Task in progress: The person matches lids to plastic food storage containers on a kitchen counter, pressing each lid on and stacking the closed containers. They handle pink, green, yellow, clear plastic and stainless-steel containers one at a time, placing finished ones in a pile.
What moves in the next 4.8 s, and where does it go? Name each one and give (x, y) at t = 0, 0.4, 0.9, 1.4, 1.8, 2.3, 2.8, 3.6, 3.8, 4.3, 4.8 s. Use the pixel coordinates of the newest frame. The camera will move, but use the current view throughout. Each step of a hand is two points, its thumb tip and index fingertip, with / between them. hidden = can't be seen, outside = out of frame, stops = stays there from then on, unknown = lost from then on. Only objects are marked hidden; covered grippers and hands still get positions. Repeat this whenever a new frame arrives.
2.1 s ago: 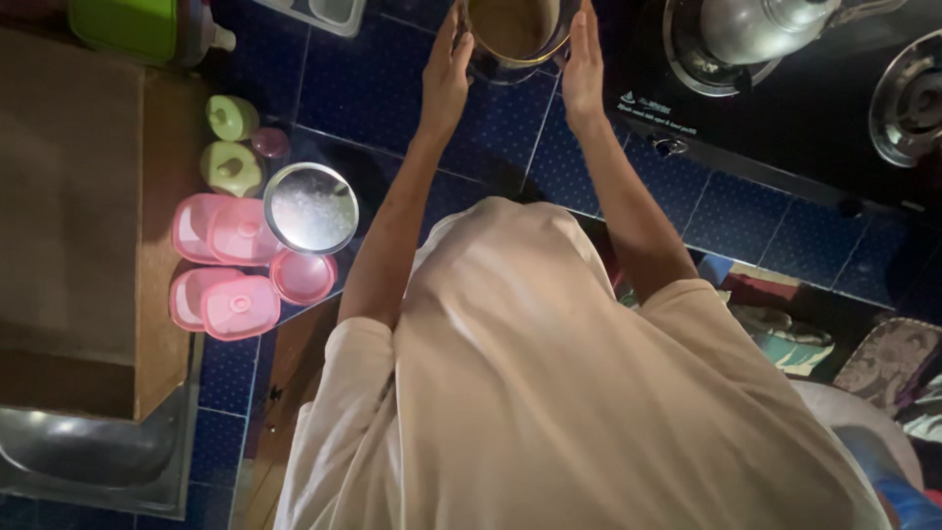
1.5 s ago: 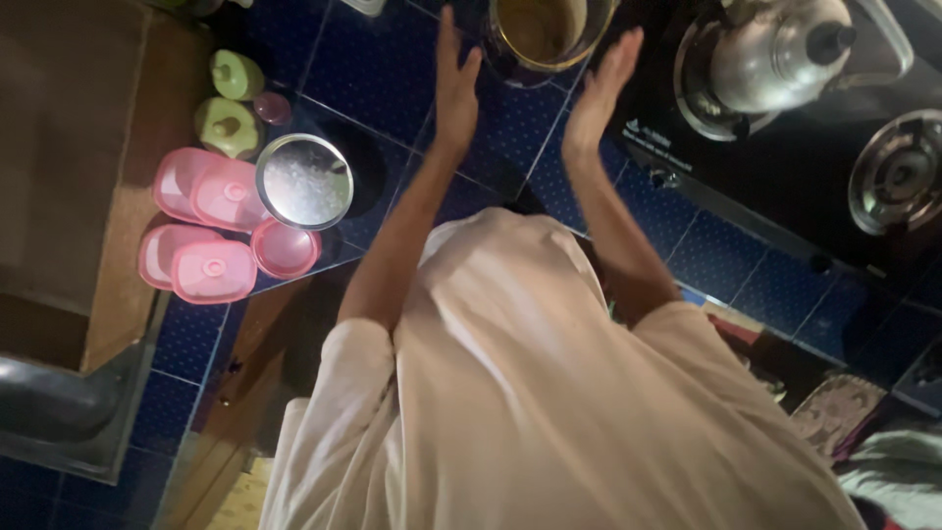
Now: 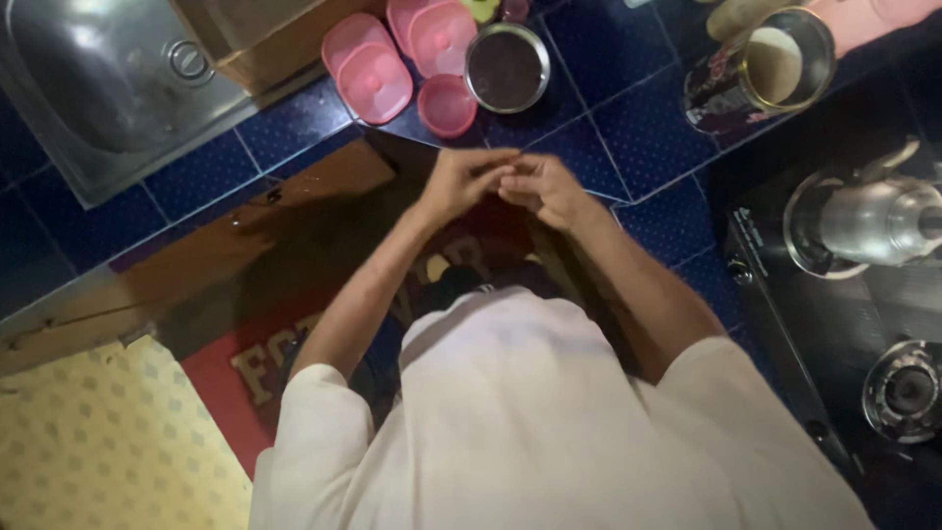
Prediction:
left hand: (506, 167)/(510, 149) (428, 32)/(440, 14) outside outside outside outside outside (458, 58)/(455, 64) (453, 22)/(453, 32) (505, 38)/(514, 50) outside
right hand: (507, 171)/(500, 164) (611, 31)/(611, 29) outside outside outside outside outside (538, 85)/(544, 69) (518, 37)/(530, 23) outside outside

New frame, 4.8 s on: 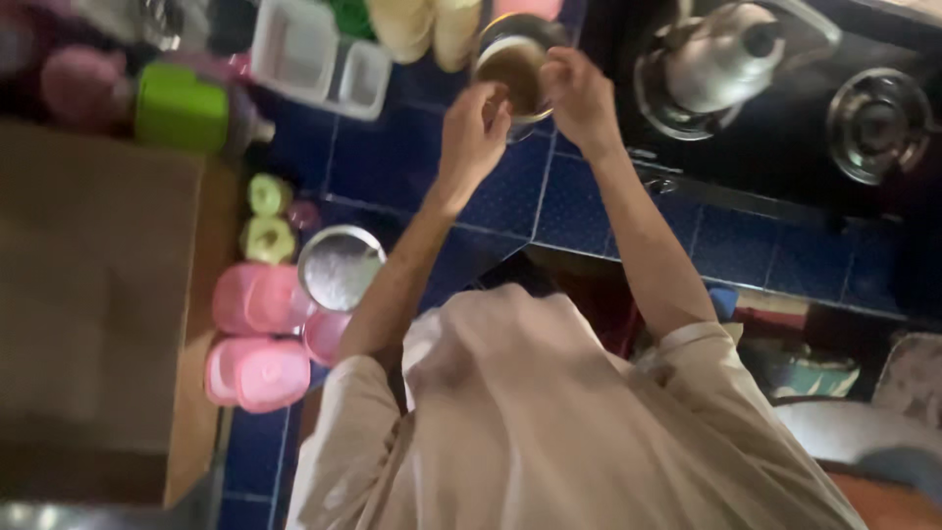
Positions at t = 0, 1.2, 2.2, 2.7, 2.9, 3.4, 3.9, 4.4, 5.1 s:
white floral enamel pot: (514, 77) (540, 76) (557, 51) (497, 84) (420, 121) (375, 149) (296, 183) stops
round metal Tango tin lid: (341, 268) (341, 268) (341, 268) (341, 268) (341, 268) (341, 268) (319, 239) (332, 222) (481, 204)
left hand: (503, 107)/(498, 90) (509, 54)/(515, 41) (519, 27)/(512, 20) (452, 77)/(450, 40) (396, 117)/(385, 79) (374, 138)/(356, 117) (269, 221)/(262, 206) (257, 242)/(247, 231) (419, 223)/(414, 210)
right hand: (542, 64)/(555, 47) (552, 76)/(556, 66) (590, 41)/(595, 25) (564, 53)/(569, 62) (478, 104)/(486, 85) (439, 118)/(446, 99) (358, 227)/(358, 193) (357, 227)/(355, 205) (482, 198)/(484, 190)

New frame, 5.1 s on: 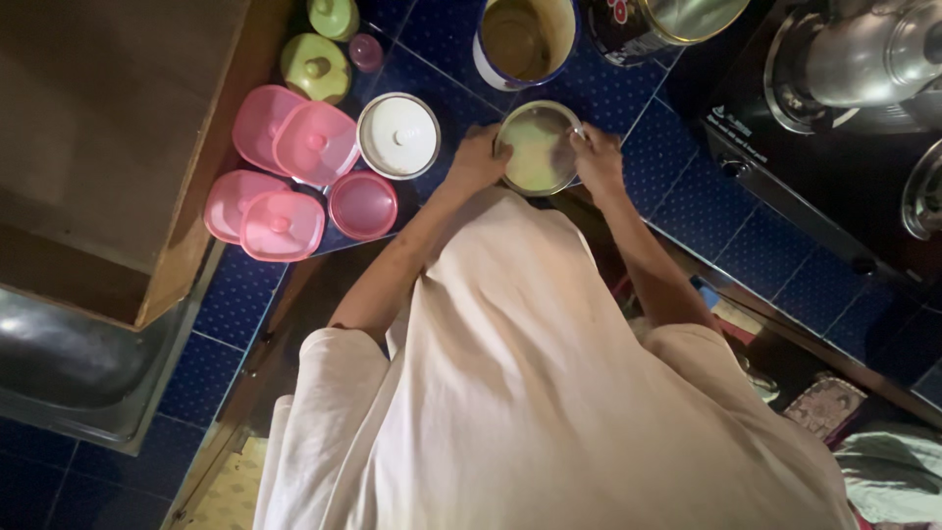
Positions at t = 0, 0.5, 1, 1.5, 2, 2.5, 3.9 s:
white floral enamel pot: (524, 40) (524, 40) (524, 40) (524, 40) (524, 40) (524, 40) (542, 53)
red and white enamel lid: (397, 135) (366, 141) (356, 139) (439, 24) (640, 1) (619, 10) (558, 19)
left hand: (508, 144)/(504, 128) (364, 132)/(351, 113) (352, 145)/(341, 132) (381, 22)/(376, 1) (541, 10)/outside (522, 41)/(514, 2) (488, 23)/outside
right hand: (575, 135)/(574, 129) (467, 141)/(463, 132) (419, 126)/(414, 115) (513, 14)/(496, 4) (612, 18)/(626, 14) (580, 43)/(605, 21) (553, 40)/outside

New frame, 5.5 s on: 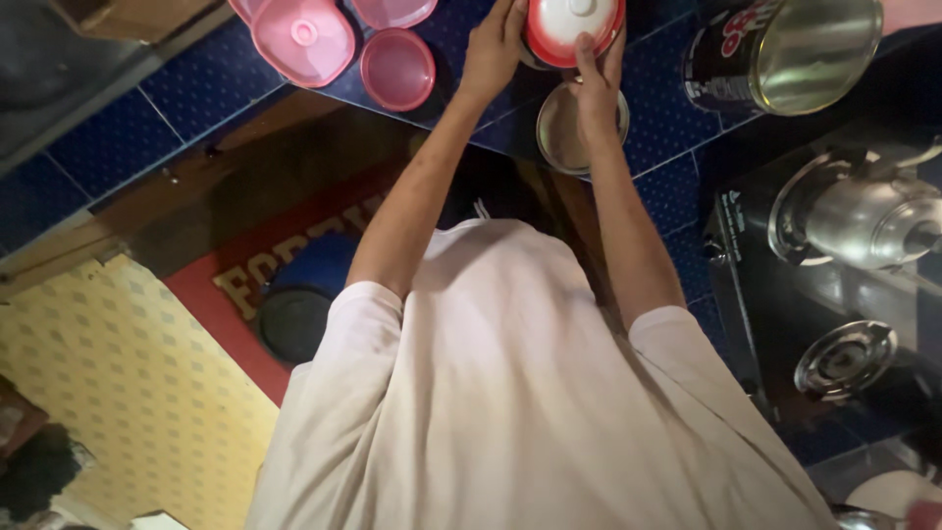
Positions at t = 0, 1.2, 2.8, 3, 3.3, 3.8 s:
white floral enamel pot: (562, 41) (187, 16) (146, 5) stops
round metal Tango tin lid: (577, 128) (577, 128) (577, 128) (577, 128) (576, 127) (832, 130)
red and white enamel lid: (574, 18) outside (123, 1) stops
left hand: (518, 6)/outside (142, 21)/(135, 13) outside (537, 44)/(535, 26) (545, 101)/(534, 83) (704, 91)/(711, 60)
right hand: (586, 41)/(618, 10) outside unknown

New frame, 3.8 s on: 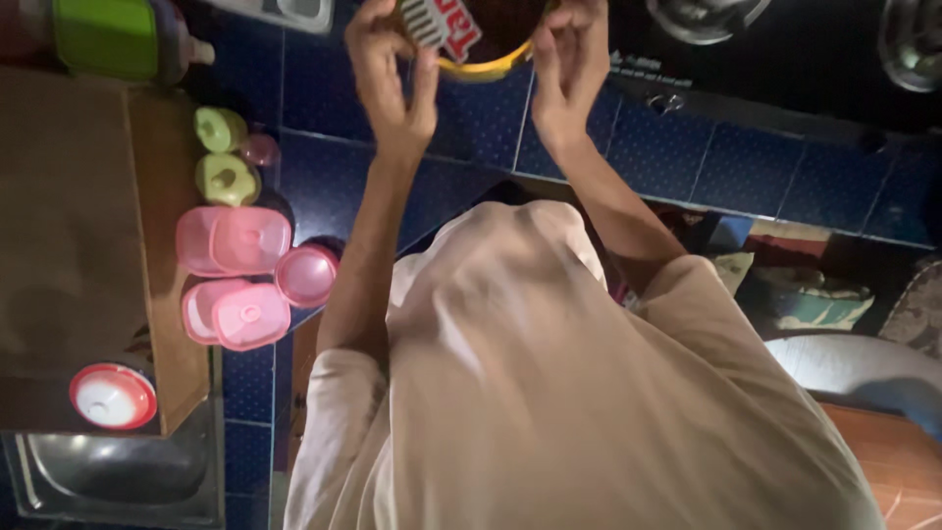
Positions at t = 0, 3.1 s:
dark Tango biscuit tin: (480, 74) (491, 98)
round metal Tango tin lid: (471, 22) (502, 34)
left hand: (428, 55)/(404, 33) outside/(458, 7)
right hand: (544, 39)/(549, 29) outside/(527, 3)

